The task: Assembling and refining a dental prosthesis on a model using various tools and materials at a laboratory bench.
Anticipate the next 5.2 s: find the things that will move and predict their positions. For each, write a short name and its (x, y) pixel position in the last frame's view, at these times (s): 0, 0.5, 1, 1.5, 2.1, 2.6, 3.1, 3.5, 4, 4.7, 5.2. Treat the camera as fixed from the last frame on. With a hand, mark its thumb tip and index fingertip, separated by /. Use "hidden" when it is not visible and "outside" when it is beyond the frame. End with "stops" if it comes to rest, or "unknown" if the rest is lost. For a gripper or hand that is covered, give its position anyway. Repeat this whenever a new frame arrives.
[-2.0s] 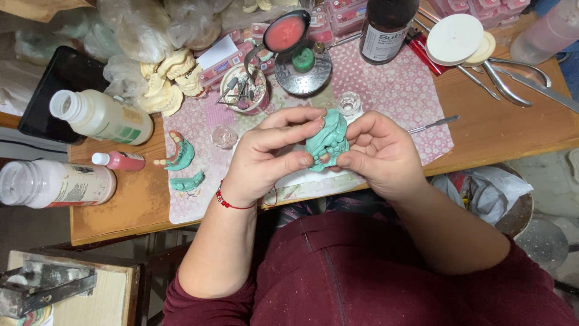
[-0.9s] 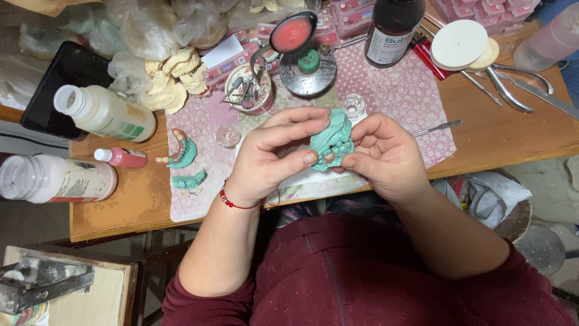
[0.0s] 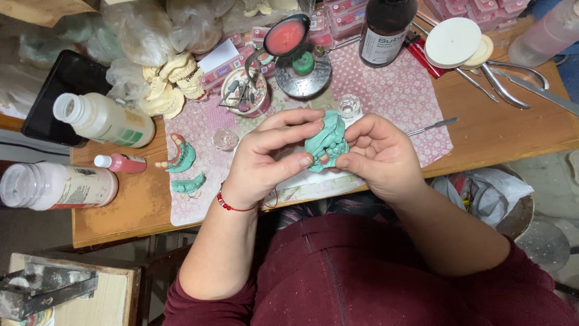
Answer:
green plaster dental cast: (325, 133) (332, 130) (333, 130) (290, 129) (270, 150) (267, 150) stops
green dental model with prosthetic teeth: (328, 158) (326, 157) (327, 157) (331, 158) (331, 160) (327, 169) (327, 173) (325, 183) stops
left hand: (315, 160)/(318, 126) (315, 158)/(317, 125) (316, 158)/(320, 126) (280, 147)/(277, 119) (278, 169)/(276, 151) (332, 180)/(322, 160) (325, 182)/(320, 156) (315, 184)/(318, 173) (313, 183)/(317, 170) (314, 185)/(319, 172) (311, 184)/(314, 169)
right hand: (334, 162)/(342, 135) (331, 162)/(336, 135) (332, 161)/(337, 135) (337, 168)/(342, 144) (337, 172)/(348, 152) (336, 177)/(346, 158) (332, 181)/(345, 166) (320, 191)/(333, 175) (319, 189)/(329, 181) (320, 191)/(330, 182) (322, 191)/(330, 177)

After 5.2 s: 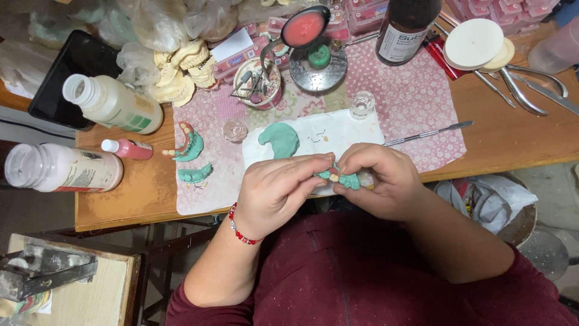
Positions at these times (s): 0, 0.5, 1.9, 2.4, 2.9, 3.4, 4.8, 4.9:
left hand: (324, 177)/(329, 162) (320, 175)/(324, 161) (329, 172)/(329, 159) (330, 180)/(335, 167) (331, 184)/(338, 172) stops
right hand: (333, 185)/(343, 171) (341, 211)/(360, 132) (338, 175)/(350, 159) (333, 183)/(345, 176) (332, 184)/(343, 180) (330, 185)/(340, 180) (338, 183)/(343, 176) (339, 183)/(343, 177)

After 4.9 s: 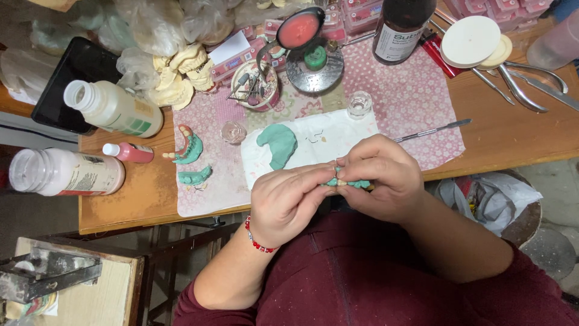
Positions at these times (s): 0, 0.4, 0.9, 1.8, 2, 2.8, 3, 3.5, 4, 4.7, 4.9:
green plaster dental cast: (279, 143) (279, 143) (279, 143) (279, 143) (279, 143) (279, 143) (279, 143) (279, 143) (279, 143) (280, 144) (269, 127)
green dental model with prosthetic teeth: (346, 182) (345, 183) (345, 182) (345, 183) (346, 187) (346, 188) (344, 184) (330, 173) (361, 152) (357, 146) (354, 145)
left hand: (331, 183)/(334, 172) (330, 185)/(333, 172) (330, 187)/(333, 174) (329, 189)/(331, 178) (330, 191)/(335, 181) (332, 189)/(336, 178) (329, 190)/(331, 177) (318, 182)/(311, 165) (247, 158)/(237, 142) (292, 169)/(277, 120) (284, 152)/(256, 98)
right hand: (337, 183)/(341, 177) (337, 183)/(339, 176) (336, 186)/(339, 171) (333, 190)/(348, 166) (332, 187)/(348, 179) (333, 187)/(343, 183) (332, 193)/(348, 167) (333, 193)/(337, 158) (360, 166)/(358, 137) (360, 159)/(365, 136) (358, 160)/(361, 135)

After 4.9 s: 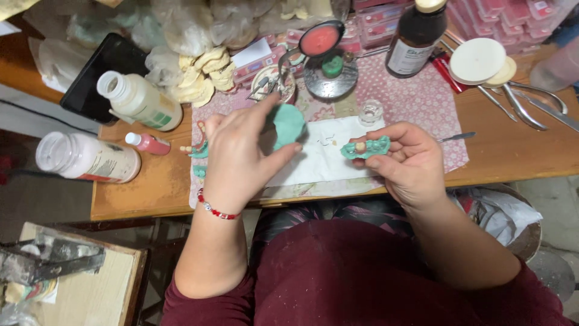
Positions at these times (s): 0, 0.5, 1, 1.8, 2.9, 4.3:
green plaster dental cast: (287, 125) (364, 122) (364, 125) (367, 120) (367, 124) (362, 128)
left hand: (299, 150)/(277, 97) (359, 151)/(360, 104) (359, 151)/(366, 108) (359, 143)/(364, 107) (355, 146)/(361, 106) (348, 155)/(359, 112)

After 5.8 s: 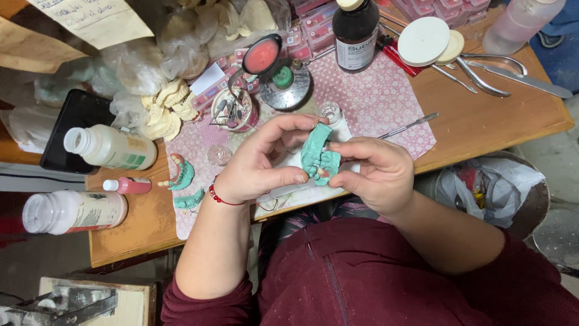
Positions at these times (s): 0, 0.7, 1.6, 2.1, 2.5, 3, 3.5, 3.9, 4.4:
green dental model with prosthetic teeth: (327, 168) (337, 163) (339, 163) (339, 163) (337, 164) stops
right hand: (329, 182)/(335, 146) (342, 174)/(346, 139) (344, 171)/(350, 138) (344, 171)/(350, 138) (342, 173)/(347, 140) stops

